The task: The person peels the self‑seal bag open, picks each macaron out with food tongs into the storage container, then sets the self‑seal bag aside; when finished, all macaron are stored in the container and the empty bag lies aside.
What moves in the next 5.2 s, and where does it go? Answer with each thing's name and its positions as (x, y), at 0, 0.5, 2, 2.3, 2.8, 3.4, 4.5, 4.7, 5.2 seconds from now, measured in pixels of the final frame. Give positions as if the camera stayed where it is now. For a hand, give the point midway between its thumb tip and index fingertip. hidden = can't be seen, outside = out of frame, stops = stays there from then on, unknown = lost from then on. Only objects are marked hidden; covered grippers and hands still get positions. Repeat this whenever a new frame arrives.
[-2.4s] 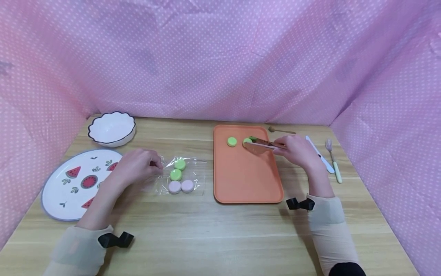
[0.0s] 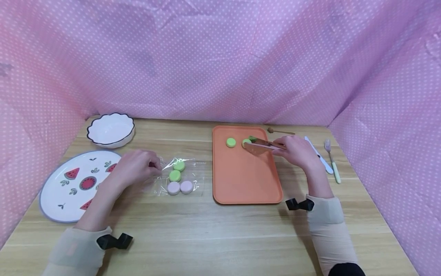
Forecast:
metal food tongs: (268, 146) (255, 148) (210, 179) (211, 178) (212, 177) (213, 175) (243, 157) (255, 154) (257, 155)
pink macaron: (186, 187) (186, 187) (186, 187) (186, 186) (188, 183) (188, 181) (217, 158) (230, 153) (231, 155)
right hand: (272, 150) (257, 153) (216, 184) (217, 183) (217, 182) (216, 180) (246, 163) (257, 159) (259, 159)

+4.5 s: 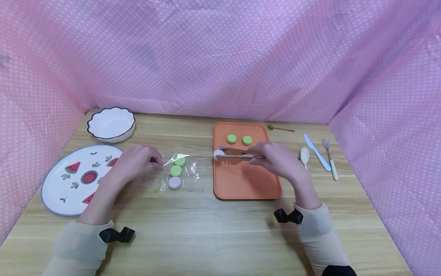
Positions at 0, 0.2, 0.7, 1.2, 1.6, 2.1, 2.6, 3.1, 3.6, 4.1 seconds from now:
metal food tongs: (245, 154) (257, 151) (258, 152) (258, 153) (258, 153) (258, 153) (258, 153) (258, 153) (259, 153) (235, 161)
pink macaron: (218, 155) (231, 150) stops
right hand: (247, 160) (258, 156) (260, 156) (260, 157) (259, 158) (259, 157) (259, 157) (259, 157) (260, 156) (236, 164)

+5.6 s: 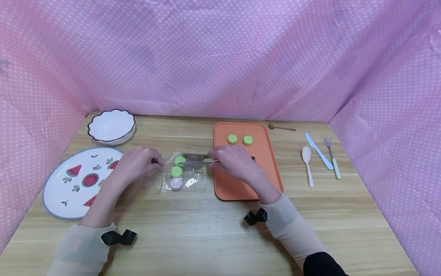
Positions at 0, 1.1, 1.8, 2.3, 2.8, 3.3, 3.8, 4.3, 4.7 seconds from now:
metal food tongs: (203, 159) (208, 160) (211, 160) (211, 160) (226, 158) (271, 152) (274, 155) stops
green macaron: (180, 161) (185, 163) (187, 163) (188, 163) (201, 160) (248, 148) (251, 151) stops
right hand: (211, 167) (216, 168) (218, 168) (218, 168) (229, 164) (276, 157) (280, 159) stops

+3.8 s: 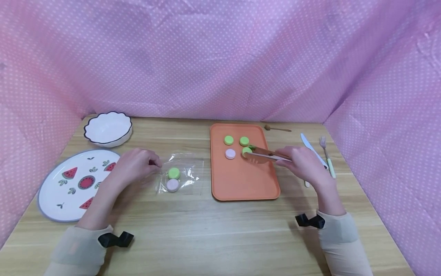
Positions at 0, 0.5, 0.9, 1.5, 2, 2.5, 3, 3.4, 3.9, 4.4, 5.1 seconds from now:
metal food tongs: (269, 155) (269, 155) (269, 156) (269, 155) (269, 156) (269, 156) (269, 155) (270, 154) (242, 158) (220, 169) (206, 167)
right hand: (275, 159) (274, 161) (274, 161) (275, 161) (274, 161) (274, 161) (275, 161) (275, 159) (245, 164) (224, 174) (211, 174)

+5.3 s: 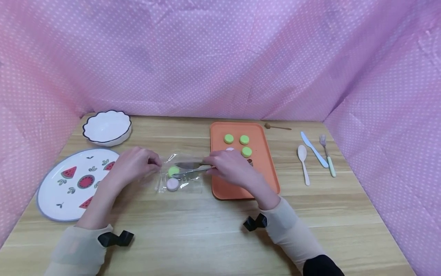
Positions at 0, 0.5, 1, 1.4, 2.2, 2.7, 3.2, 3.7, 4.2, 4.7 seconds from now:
metal food tongs: (201, 166) (201, 167) (202, 167) (202, 167) (203, 167) (204, 168) (205, 167) (219, 163) (260, 162) (260, 167)
green macaron: (174, 172) (173, 172) (174, 171) (174, 172) (177, 171) (177, 172) (179, 171) (194, 165) (233, 161) (232, 167)
right hand: (207, 174) (207, 174) (209, 173) (207, 174) (210, 173) (209, 174) (210, 174) (222, 168) (264, 170) (262, 172)

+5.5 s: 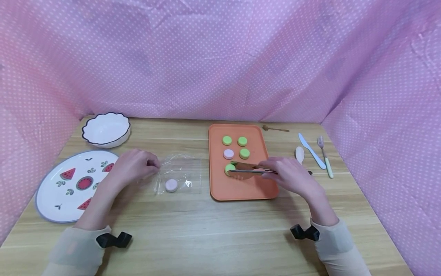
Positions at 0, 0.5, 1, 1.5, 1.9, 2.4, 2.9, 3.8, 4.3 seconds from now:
metal food tongs: (257, 169) (257, 169) (258, 169) (240, 165) (217, 172) (205, 174) (195, 178) (207, 168) (208, 168)
pink macaron: (171, 185) (171, 185) (171, 185) (171, 185) (171, 185) (171, 185) (170, 187) (181, 175) (184, 174)
right hand: (260, 174) (261, 174) (261, 173) (242, 169) (222, 177) (213, 180) (203, 182) (211, 175) (211, 174)

